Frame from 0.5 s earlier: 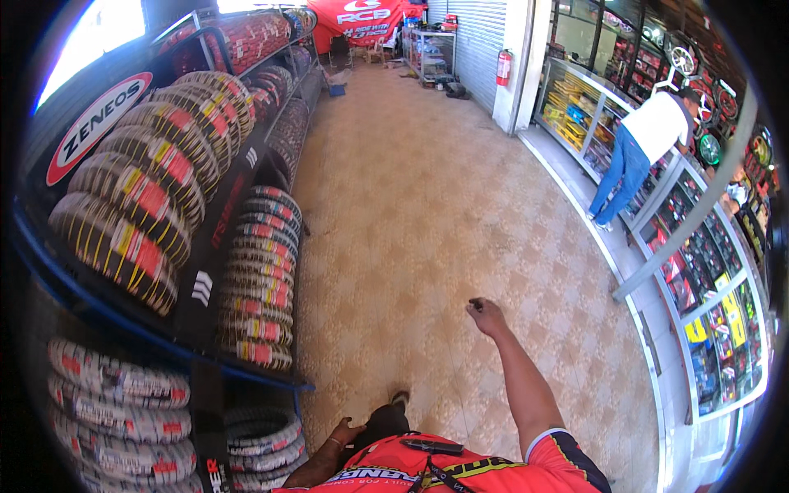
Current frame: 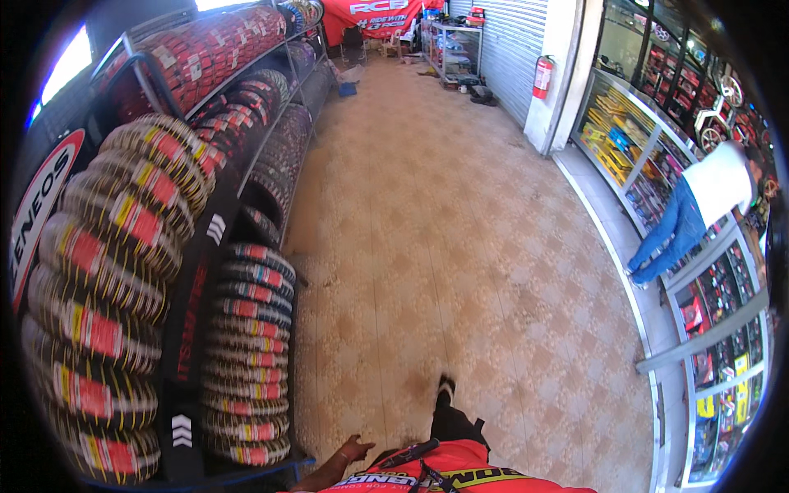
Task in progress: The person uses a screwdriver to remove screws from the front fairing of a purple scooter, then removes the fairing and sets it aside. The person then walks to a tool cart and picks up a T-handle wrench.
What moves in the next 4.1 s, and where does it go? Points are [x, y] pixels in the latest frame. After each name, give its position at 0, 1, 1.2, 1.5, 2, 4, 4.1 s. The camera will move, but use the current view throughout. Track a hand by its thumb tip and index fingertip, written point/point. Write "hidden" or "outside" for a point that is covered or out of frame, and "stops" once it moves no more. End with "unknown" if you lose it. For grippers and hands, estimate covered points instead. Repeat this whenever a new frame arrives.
small dark metal part: hidden hidden hidden [459, 117] hidden [403, 47] [406, 50]
left hand: [374, 444]/[359, 435] [394, 211]/[382, 221] [394, 199]/[382, 210] [399, 150]/[385, 158] [393, 116]/[385, 124] [378, 62]/[373, 67] [378, 62]/[374, 66]
right hand: [494, 457]/[498, 462] [485, 229]/[491, 235] [480, 210]/[485, 217] [455, 118]/[459, 121] [450, 112]/[455, 117] [401, 47]/[403, 48] [403, 50]/[405, 52]

